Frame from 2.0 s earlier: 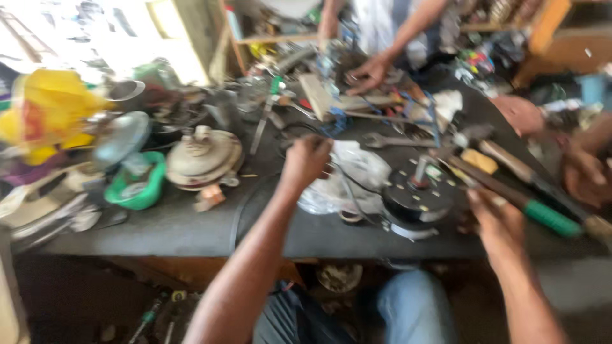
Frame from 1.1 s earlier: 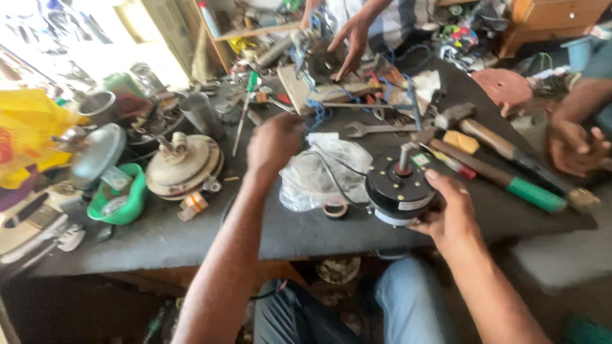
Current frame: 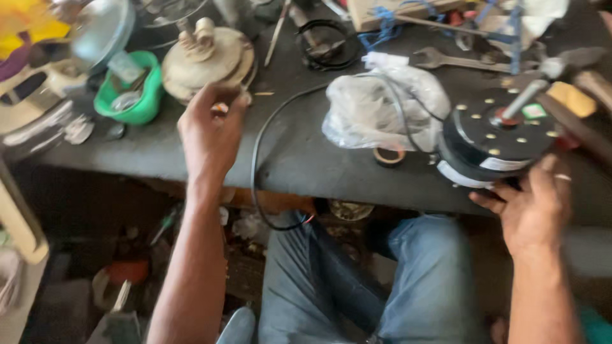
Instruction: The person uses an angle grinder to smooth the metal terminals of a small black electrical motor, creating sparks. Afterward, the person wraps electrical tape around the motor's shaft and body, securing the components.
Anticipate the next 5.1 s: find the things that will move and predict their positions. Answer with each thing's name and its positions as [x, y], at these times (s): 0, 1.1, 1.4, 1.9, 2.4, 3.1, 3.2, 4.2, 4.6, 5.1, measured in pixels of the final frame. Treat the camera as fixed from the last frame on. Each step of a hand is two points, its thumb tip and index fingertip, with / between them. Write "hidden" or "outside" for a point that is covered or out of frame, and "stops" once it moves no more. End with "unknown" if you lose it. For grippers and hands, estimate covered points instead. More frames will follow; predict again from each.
black power cable: [263, 129] [279, 140] [259, 135] [213, 140] [193, 149] [207, 138] [210, 136] [246, 126] stops
white cylindrical capacitor: [385, 62] [385, 52] [384, 21] hidden hidden hidden hidden [364, 64] stops
left hand: [243, 102]/[235, 98] [268, 251]/[261, 247] [252, 238]/[245, 231] [208, 161]/[202, 156] [190, 171]/[200, 161] [204, 156]/[198, 154] [205, 158]/[198, 154] [379, 214]/[375, 215] [387, 219]/[387, 218] [244, 258]/[229, 233]
right hand: [549, 159]/[528, 144] [393, 79]/[395, 68] [420, 35]/[421, 37] [372, 139]/[370, 118] [387, 156]/[380, 140] [379, 156]/[378, 141] [378, 157]/[377, 142] [371, 157]/[374, 134] [368, 158]/[378, 127] [342, 183]/[342, 175]

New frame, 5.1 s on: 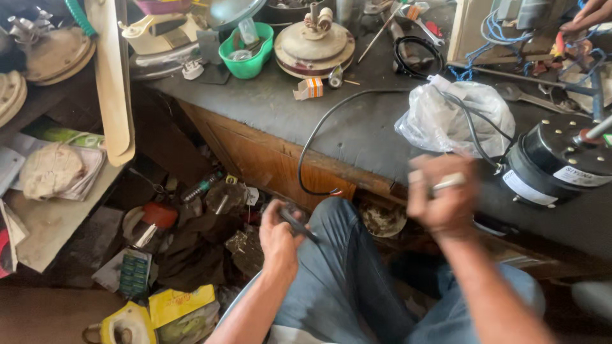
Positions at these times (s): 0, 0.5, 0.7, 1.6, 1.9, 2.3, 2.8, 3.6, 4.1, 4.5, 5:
black power cable: [320, 124] [324, 125] [300, 121] [303, 118] [303, 130] [357, 108] [366, 135] [342, 153] [317, 188] [321, 188] [476, 125]
black rubber band ring: [296, 224] [298, 187] [283, 167] [351, 138] [415, 103] [446, 95] [432, 93] [453, 106] [467, 120] [487, 108] hidden
left hand: [294, 228]/[287, 204] [294, 193]/[289, 165] [279, 181]/[263, 135] [263, 146]/[265, 148] [234, 189]/[241, 183] [333, 134]/[333, 120] [380, 107]/[404, 86] [425, 130]/[440, 100] [453, 139]/[477, 107] [469, 117]/[475, 111] [432, 89]/[472, 89]
right hand: [412, 177]/[415, 170] [295, 191]/[293, 191] [296, 173]/[296, 167] [344, 140]/[346, 130] [416, 98]/[410, 87] [447, 99]/[448, 96] [453, 97]/[450, 95] [477, 99]/[480, 94] [493, 101]/[492, 95] [490, 121]/[511, 91] [478, 202]/[484, 178]

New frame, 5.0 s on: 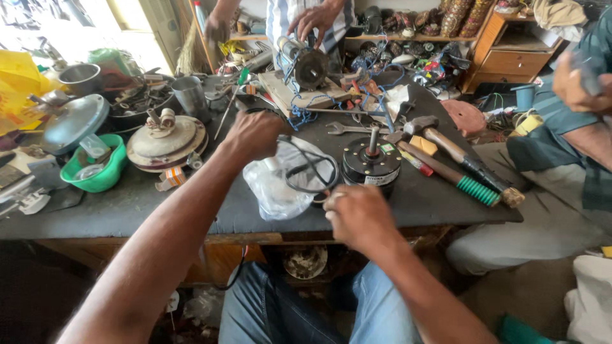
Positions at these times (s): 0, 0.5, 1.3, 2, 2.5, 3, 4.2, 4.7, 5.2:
black electric motor: [371, 166] [362, 169] [369, 160] [354, 148] [354, 161] [351, 166] [376, 169] [394, 164] [402, 154]
black power cable: [311, 158] [329, 133] stops
black rubber band ring: hidden hidden [332, 157] [334, 151] [340, 155] [343, 156] [362, 179] [392, 180] [402, 147]
left hand: [268, 144]/[296, 135] [310, 183]/[310, 169] [337, 163]/[337, 149] [334, 155]/[335, 150] [338, 145]/[337, 139] [341, 141]/[345, 137] [359, 187]/[352, 165] [377, 167]/[363, 138] [394, 164]/[378, 135]
right hand: [333, 213]/[327, 194] [364, 128]/[366, 121] [421, 155]/[424, 149] [352, 141]/[356, 122] [346, 156]/[366, 131] [356, 150]/[358, 133] [391, 161]/[391, 142] [424, 140]/[413, 137] [438, 127]/[421, 120]

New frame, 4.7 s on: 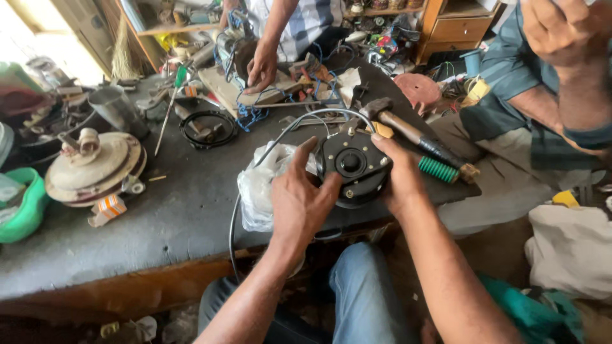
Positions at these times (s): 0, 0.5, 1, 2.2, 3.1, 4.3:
black electric motor: [352, 167] [359, 155] [362, 142] [345, 148] [351, 145] [340, 148]
black rubber band ring: [352, 186] [358, 149] [360, 136] [345, 146] [349, 159] [344, 164]
left hand: [333, 176]/[315, 144] [352, 169]/[331, 138] [351, 162]/[340, 128] [341, 168]/[337, 136] [347, 169]/[348, 161] [341, 179]/[318, 160]
right hand: [380, 139]/[369, 136] [392, 124]/[375, 116] [358, 166]/[379, 115] [356, 160]/[359, 141] [362, 166]/[375, 139] [364, 150]/[367, 142]

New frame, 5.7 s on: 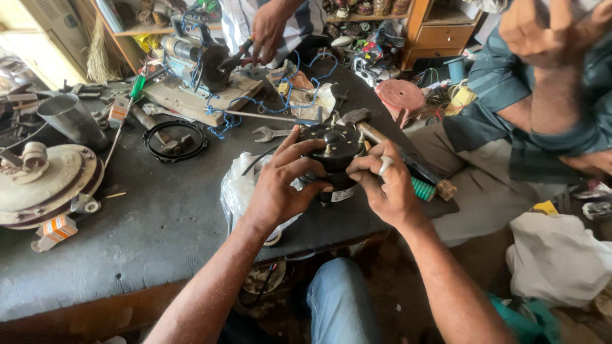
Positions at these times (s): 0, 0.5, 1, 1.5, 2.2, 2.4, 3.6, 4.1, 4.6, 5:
black electric motor: [330, 161] [335, 164] [336, 172] [342, 199] [356, 249] [356, 244] [328, 175] [331, 176] [328, 192] [317, 179]
black rubber band ring: [335, 177] [338, 182] [343, 196] [342, 209] [341, 229] [344, 226] [324, 171] [326, 173] [318, 174] [311, 175]
clear plastic bag: [241, 191] [241, 191] [241, 191] [241, 191] [241, 191] [241, 191] [251, 177] [251, 184] [258, 190] [249, 186]
left hand: [329, 189]/[319, 174] [328, 200]/[321, 183] [331, 209]/[324, 200] [321, 241]/[322, 242] [338, 289]/[346, 289] [339, 287]/[346, 289] [310, 209]/[296, 159] [306, 205]/[295, 161] [312, 217]/[300, 181] [229, 214]/[219, 203]
right hand: [352, 173]/[353, 168] [375, 169]/[375, 154] [374, 173]/[368, 172] [381, 189]/[373, 180] [401, 236]/[392, 227] [406, 245]/[403, 209] [368, 175]/[356, 162] [367, 162]/[358, 154] [320, 267]/[313, 254] [327, 235]/[327, 215]

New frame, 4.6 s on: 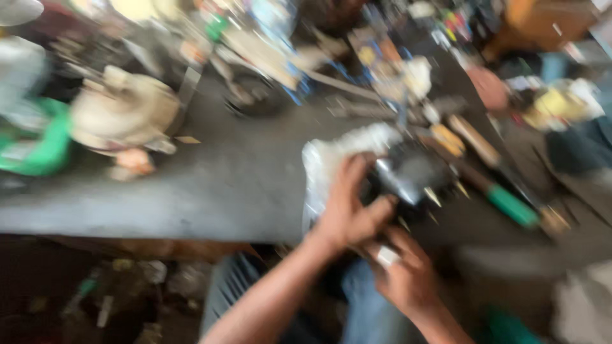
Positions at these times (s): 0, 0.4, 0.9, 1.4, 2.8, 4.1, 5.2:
black electric motor: [411, 180] [400, 162] [400, 162] [407, 168] [399, 169] [401, 173] [432, 156]
black rubber band ring: [402, 156] [395, 157] [395, 157] [405, 160] [398, 159] [400, 165] [431, 152]
clear plastic bag: [330, 162] [328, 158] [328, 158] [346, 146] [334, 147] [336, 151] [352, 156]
roll of black electrical tape: hidden [290, 171] [191, 127] stops
left hand: [388, 205]/[381, 161] [300, 186]/[294, 172] [280, 144]/[264, 118] [385, 192]/[385, 161] [374, 180]/[368, 168] [375, 190]/[370, 171] [422, 195]/[402, 167]
right hand: [375, 255]/[371, 240] [387, 222]/[391, 200] [465, 179]/[472, 161] [440, 170]/[441, 166] [435, 165]/[439, 157] [441, 170]/[443, 165] [452, 180]/[473, 148]

